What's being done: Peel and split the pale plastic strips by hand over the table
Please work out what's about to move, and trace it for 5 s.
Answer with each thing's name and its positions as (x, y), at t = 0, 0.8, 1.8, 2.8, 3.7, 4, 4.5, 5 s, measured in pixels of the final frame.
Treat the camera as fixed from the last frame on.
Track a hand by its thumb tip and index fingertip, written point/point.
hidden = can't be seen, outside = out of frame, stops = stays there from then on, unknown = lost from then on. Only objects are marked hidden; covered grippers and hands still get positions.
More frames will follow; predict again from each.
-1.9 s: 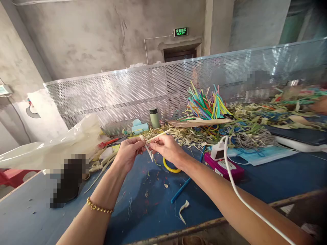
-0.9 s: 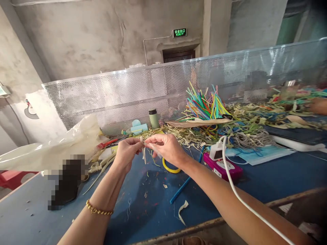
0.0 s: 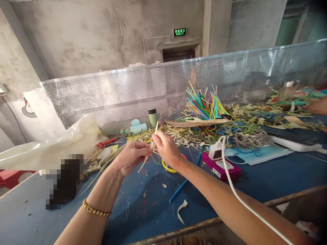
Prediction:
pale plastic strips: (152, 146) (151, 147) (146, 147) (149, 147) (157, 155) (152, 147) (152, 150) (150, 146)
left hand: (155, 152)/(154, 153) (155, 153)/(152, 155) (147, 148)/(146, 150) (150, 149)/(147, 152) (158, 160)/(157, 162) (155, 152)/(152, 155) stops
right hand: (154, 135)/(154, 142) (153, 136)/(153, 141) (155, 133)/(153, 138) (153, 145)/(154, 148) (154, 130)/(154, 133) (154, 139)/(154, 147) (155, 151)/(157, 153) (155, 148)/(155, 150)

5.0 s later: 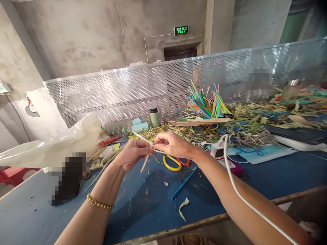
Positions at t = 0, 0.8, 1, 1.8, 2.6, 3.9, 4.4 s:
pale plastic strips: (152, 145) (152, 146) (152, 145) (147, 140) (146, 141) (152, 141) (153, 141)
left hand: (156, 149)/(152, 154) (155, 151)/(154, 152) (155, 151)/(154, 150) (152, 140)/(149, 145) (147, 136)/(144, 141) (155, 142)/(152, 150) (157, 140)/(153, 150)
right hand: (157, 146)/(156, 148) (153, 146)/(156, 146) (154, 146)/(154, 146) (161, 129)/(161, 131) (153, 151)/(153, 155) (153, 138)/(154, 141) (154, 136)/(154, 140)

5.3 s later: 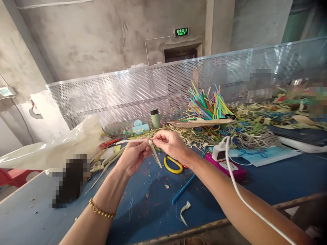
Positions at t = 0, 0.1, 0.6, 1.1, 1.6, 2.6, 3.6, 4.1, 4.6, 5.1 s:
pale plastic strips: (150, 142) (150, 141) (151, 140) (151, 141) (156, 150) (157, 151) (150, 144) (150, 140) (151, 141) (154, 141)
left hand: (152, 140)/(149, 148) (152, 141)/(148, 148) (152, 141)/(150, 146) (153, 143)/(152, 149) (160, 152)/(156, 156) (159, 154)/(158, 157) (151, 139)/(147, 145) (151, 138)/(149, 147) (154, 142)/(153, 146) (156, 144)/(154, 150)
right hand: (153, 142)/(154, 143) (152, 142)/(154, 143) (152, 139)/(154, 141) (152, 139)/(155, 143) (152, 143)/(153, 146) (155, 139)/(155, 142) (151, 147)/(155, 153) (152, 141)/(153, 141) (153, 141)/(154, 143) (157, 136)/(155, 139)

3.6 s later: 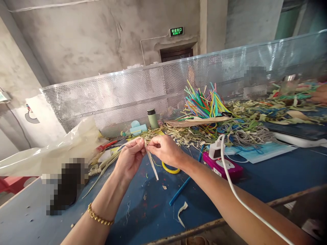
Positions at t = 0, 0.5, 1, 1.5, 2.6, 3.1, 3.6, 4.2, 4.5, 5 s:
pale plastic strips: (146, 145) (146, 141) (147, 142) (150, 142) (154, 149) (151, 147) stops
left hand: (146, 140)/(143, 146) (147, 139)/(145, 148) (150, 143)/(148, 147) (152, 145)/(150, 151) (157, 152)/(156, 156) (153, 147)/(150, 152) (154, 149)/(152, 155) (153, 148)/(150, 155) (154, 148)/(151, 154) (153, 150)/(152, 152)
right hand: (147, 148)/(152, 154) (148, 142)/(149, 142) (149, 142)/(149, 144) (153, 137)/(151, 139) (149, 145)/(150, 146) (152, 144)/(155, 148) (153, 140)/(156, 144) (153, 145)/(154, 147) stops

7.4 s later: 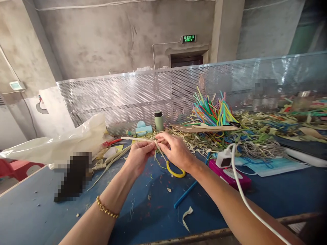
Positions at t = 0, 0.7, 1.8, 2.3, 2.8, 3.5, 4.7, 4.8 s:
pale plastic strips: (155, 142) (156, 143) (157, 141) (157, 144) (156, 144) (153, 142) (155, 149) (155, 149)
right hand: (161, 143)/(156, 139) (160, 144)/(158, 147) (158, 143)/(158, 147) (159, 146)/(161, 155) (160, 144)/(160, 152) (157, 144)/(156, 144) (159, 145)/(155, 148) (159, 145)/(155, 147)

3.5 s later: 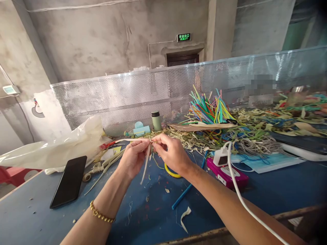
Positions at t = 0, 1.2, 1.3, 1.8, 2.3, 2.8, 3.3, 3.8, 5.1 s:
pale plastic strips: (150, 142) (151, 150) (151, 150) (151, 147) (152, 148) (144, 146) (156, 143) (154, 146) (148, 148)
left hand: (152, 141)/(151, 145) (153, 149)/(151, 152) (154, 148)/(152, 152) (152, 144)/(151, 148) (155, 146)/(152, 150) (152, 147)/(149, 149) (153, 149)/(153, 149) (156, 147)/(155, 152) (149, 148)/(145, 152)
right hand: (154, 144)/(152, 144) (155, 146)/(152, 148) (155, 145)/(151, 148) (154, 145)/(150, 146) (163, 142)/(152, 144) (147, 151)/(146, 153) (155, 142)/(156, 145) (156, 143)/(155, 146) (151, 149)/(149, 151)

